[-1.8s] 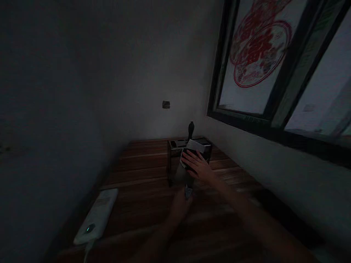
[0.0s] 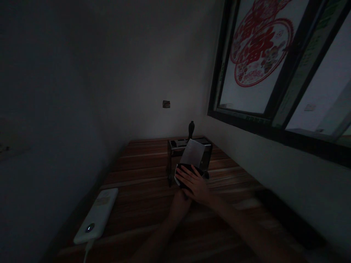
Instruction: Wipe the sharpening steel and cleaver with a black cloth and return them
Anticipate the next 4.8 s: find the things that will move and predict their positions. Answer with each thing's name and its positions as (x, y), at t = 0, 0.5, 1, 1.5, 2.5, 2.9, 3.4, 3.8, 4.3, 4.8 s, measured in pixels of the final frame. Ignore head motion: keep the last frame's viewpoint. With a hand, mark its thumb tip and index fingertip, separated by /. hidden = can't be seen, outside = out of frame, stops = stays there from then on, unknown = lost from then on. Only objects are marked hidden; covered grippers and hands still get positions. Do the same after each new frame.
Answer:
steel cleaver: (190, 161) (189, 162) (189, 162) (186, 170) (188, 165) (189, 166) (187, 167) (189, 170) (198, 137) (201, 100)
black cloth: (186, 175) (185, 184) (186, 180) (190, 159) (210, 145) (215, 169) (204, 190) stops
right hand: (183, 189)/(176, 176) (183, 201)/(173, 188) (185, 194)/(175, 183) (189, 170)/(182, 160) (213, 148)/(210, 139) (221, 163)/(218, 160) (205, 180)/(203, 176) stops

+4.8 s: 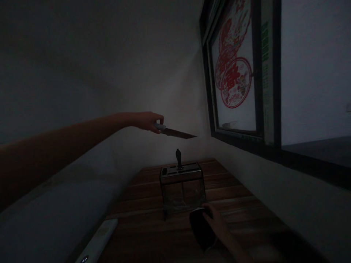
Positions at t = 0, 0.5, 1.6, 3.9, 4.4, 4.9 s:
steel cleaver: (174, 133) (174, 137) (181, 146) hidden hidden (191, 158)
left hand: (160, 134)/(160, 127) (175, 122)/(171, 118) (179, 128)/(179, 128) unknown
right hand: (205, 214)/(202, 206) (206, 212)/(204, 206) (209, 213)/(207, 202) stops

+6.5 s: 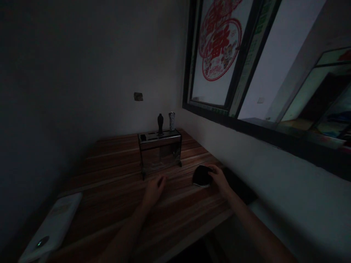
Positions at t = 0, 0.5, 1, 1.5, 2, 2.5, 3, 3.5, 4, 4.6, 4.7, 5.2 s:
steel cleaver: (172, 126) (172, 126) (172, 126) (172, 126) (172, 126) (172, 126) (172, 126) (175, 123) (199, 122) (210, 127) stops
knife rack: (161, 150) (161, 150) (161, 150) (161, 150) (162, 150) (162, 150) (161, 150) (164, 148) (188, 146) (199, 151) stops
black-handled sharpening steel: (160, 123) (160, 123) (160, 123) (160, 123) (160, 123) (160, 123) (160, 124) (163, 121) (190, 119) (202, 125) stops
left hand: (165, 178)/(168, 178) (167, 179)/(168, 181) (167, 179)/(168, 181) (135, 153)/(129, 147) (147, 157)/(142, 145) (147, 157)/(144, 146) (147, 157)/(143, 145) (149, 155)/(145, 145) (174, 154)/(167, 140) (187, 157)/(179, 144) stops
right hand: (209, 172)/(206, 167) (205, 189)/(203, 180) (203, 188)/(203, 177) (198, 166)/(196, 155) (178, 151)/(175, 143) (179, 149)/(175, 141) (178, 149)/(174, 140) (181, 146)/(177, 138) (204, 145)/(200, 140) (214, 149)/(211, 146) stops

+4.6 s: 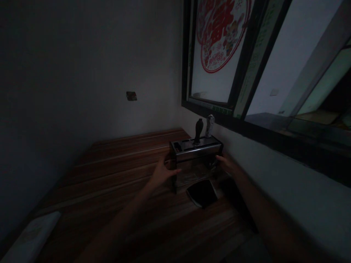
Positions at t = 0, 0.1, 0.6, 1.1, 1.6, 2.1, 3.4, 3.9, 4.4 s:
left hand: (180, 170)/(171, 152) (180, 169)/(172, 152) (182, 170)/(172, 152) (182, 170)/(171, 152) (145, 183)/(147, 178) (135, 197)/(135, 204) (145, 203)/(145, 211) stops
right hand: (214, 157)/(212, 153) (214, 156)/(211, 153) (214, 154)/(210, 151) (218, 157)/(216, 153) (203, 186)/(198, 192) (131, 229)/(141, 225) (136, 231)/(147, 227) (135, 230)/(144, 228) (135, 231)/(143, 230)

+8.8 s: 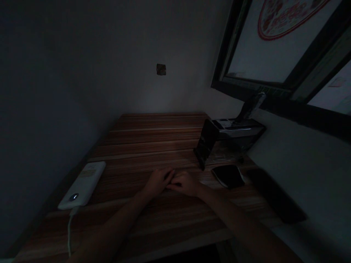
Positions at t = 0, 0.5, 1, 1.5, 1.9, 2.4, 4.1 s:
left hand: (174, 173)/(174, 177) (174, 173)/(174, 177) (173, 173)/(173, 178) (174, 172)/(173, 177) (173, 172)/(173, 178) (174, 172)/(173, 177) (215, 145)/(203, 128)
right hand: (168, 188)/(172, 190) (168, 188)/(170, 190) (168, 188)/(171, 190) (168, 188)/(171, 190) (168, 188)/(172, 191) (168, 188)/(171, 190) (264, 141)/(260, 132)

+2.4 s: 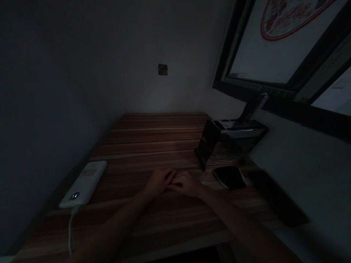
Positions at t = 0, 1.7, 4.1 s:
steel cleaver: (256, 110) (256, 110) (176, 95)
knife rack: (231, 141) (231, 143) (156, 130)
black-handled sharpening steel: (247, 110) (247, 110) (153, 88)
left hand: (174, 173)/(174, 178) (216, 145)/(204, 129) (124, 126)/(128, 109)
right hand: (169, 188)/(171, 191) (267, 142)/(262, 134) (185, 120)/(180, 116)

